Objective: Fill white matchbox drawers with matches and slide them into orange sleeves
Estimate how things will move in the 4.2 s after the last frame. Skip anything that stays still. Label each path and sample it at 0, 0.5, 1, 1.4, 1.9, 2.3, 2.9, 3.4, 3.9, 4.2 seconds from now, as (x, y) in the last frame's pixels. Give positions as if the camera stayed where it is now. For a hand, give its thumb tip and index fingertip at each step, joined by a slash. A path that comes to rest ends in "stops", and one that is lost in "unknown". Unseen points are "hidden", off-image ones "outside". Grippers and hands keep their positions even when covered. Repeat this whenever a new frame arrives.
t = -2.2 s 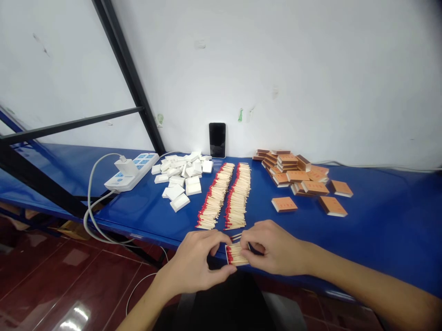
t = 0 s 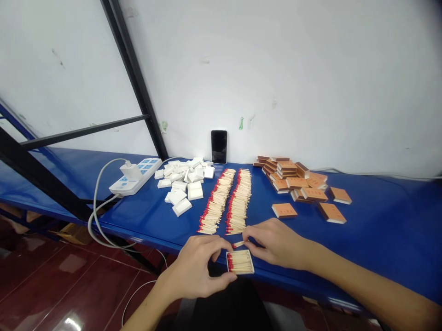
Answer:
small bunch of red-tipped matches: (240, 244) (240, 244) (240, 243) (242, 244) (239, 241) (237, 252) hidden hidden hidden hidden
right hand: (248, 242)/(248, 247) (249, 243)/(250, 247) (248, 241)/(249, 244) (251, 242)/(251, 243) (250, 239)/(250, 242) (249, 259)/(248, 262) (250, 262)/(251, 266) (242, 254)/(245, 258) (242, 256)/(241, 262) (242, 257)/(242, 264)

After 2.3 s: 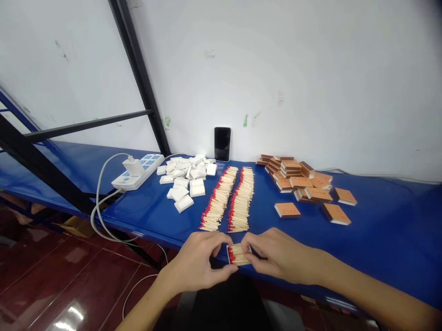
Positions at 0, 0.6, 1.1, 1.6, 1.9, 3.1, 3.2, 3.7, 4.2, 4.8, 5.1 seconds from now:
left hand: (233, 269)/(232, 251) (233, 267)/(232, 250) (232, 268)/(232, 250) (233, 268)/(233, 250) (233, 268)/(233, 250) (234, 268)/(232, 250) (234, 268)/(232, 250) (234, 268)/(232, 250) (233, 267)/(232, 251) (232, 267)/(235, 242) (231, 264)/(236, 248)
right hand: (251, 257)/(250, 260) (251, 260)/(253, 264) (243, 252)/(246, 256) (244, 254)/(242, 260) (244, 255)/(244, 262) (249, 265)/(241, 272) (249, 266)/(241, 271) (249, 264)/(241, 269) (250, 263)/(246, 270) (250, 265)/(242, 268) (249, 264)/(242, 263)

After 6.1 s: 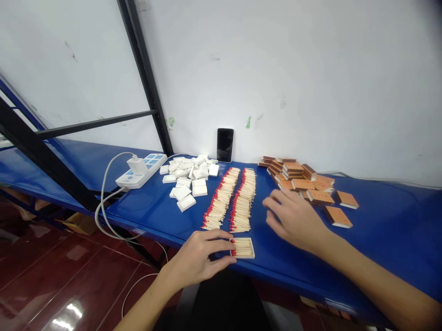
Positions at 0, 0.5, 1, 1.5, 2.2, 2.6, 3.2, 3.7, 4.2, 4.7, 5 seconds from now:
orange matchbox sleeve: (283, 217) (276, 222) (269, 238) (267, 241) (266, 242) (269, 251) (264, 244) (264, 244) (261, 246) (255, 246) (251, 246)
right hand: (269, 210)/(269, 213) (290, 238)/(278, 226) (277, 254)/(262, 229) (272, 254)/(259, 236) (268, 252)/(259, 235) (275, 264)/(260, 248) (269, 255)/(260, 245) (270, 255)/(262, 245) (265, 256)/(259, 249) (258, 257)/(254, 249) (253, 256)/(256, 251)

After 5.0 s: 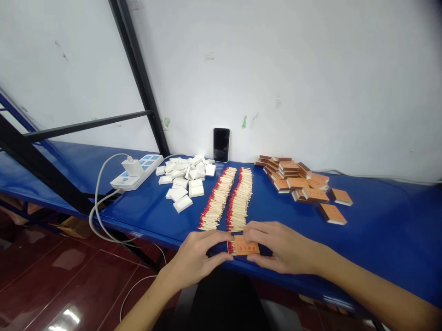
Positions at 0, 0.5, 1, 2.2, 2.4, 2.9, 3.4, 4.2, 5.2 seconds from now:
orange matchbox sleeve: (247, 246) (242, 248) (241, 250) (240, 256) (239, 257) (239, 257) (238, 255) (238, 252) (348, 145)
left hand: (232, 256)/(234, 241) (235, 268)/(224, 253) (238, 269)/(229, 260) (240, 278)/(223, 265) (240, 280)/(224, 265) (240, 280)/(222, 263) (240, 277)/(221, 264) (238, 271)/(222, 261) (179, 213)/(179, 206)
right hand: (250, 256)/(252, 251) (248, 261)/(245, 259) (247, 263)/(242, 260) (249, 267)/(237, 262) (249, 268)/(236, 263) (249, 265)/(236, 262) (249, 262)/(236, 261) (247, 258)/(235, 258) (338, 154)/(340, 142)

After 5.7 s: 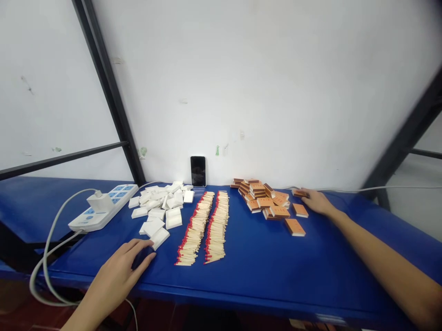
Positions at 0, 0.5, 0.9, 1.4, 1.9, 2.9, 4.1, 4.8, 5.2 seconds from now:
orange matchbox sleeve: (300, 193) (300, 192) (324, 198) stops
white matchbox drawer: (160, 238) (154, 240) (153, 239) (204, 278) (214, 289) (216, 285) stops
orange matchbox sleeve: (300, 211) (300, 211) (300, 211) (299, 210) (254, 235) stops
left hand: (153, 254)/(153, 245) (154, 253)/(151, 248) (153, 252)/(150, 250) (196, 293)/(201, 290) (206, 309)/(210, 293) (204, 302)/(212, 288) (203, 299)/(212, 283) (206, 299)/(212, 286) (205, 302)/(212, 279)
right hand: (299, 195)/(296, 192) (298, 197)/(292, 194) (319, 200)/(314, 196) (301, 212)/(295, 203) (265, 246)/(251, 233) (226, 259)/(224, 261) (224, 264)/(220, 269) (224, 264)/(216, 266) (225, 265)/(218, 266)

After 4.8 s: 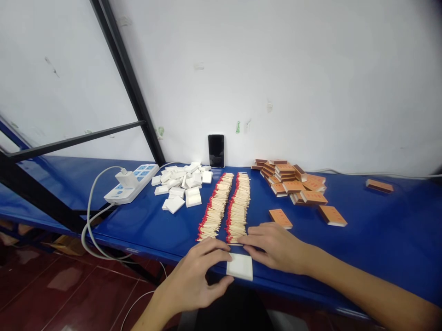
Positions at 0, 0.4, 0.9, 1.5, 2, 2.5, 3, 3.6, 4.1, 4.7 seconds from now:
left hand: (228, 276)/(234, 265) (227, 278)/(234, 258) (227, 276)/(234, 254) (228, 279)/(235, 259) stops
right hand: (246, 245)/(237, 246) (247, 246)/(239, 246) (248, 250)/(235, 246) (249, 248)/(242, 255) (251, 248)/(241, 254) (253, 246)/(249, 255) (252, 250)/(244, 257) (250, 253)/(243, 261) (250, 250)/(239, 251) (250, 250)/(240, 254)

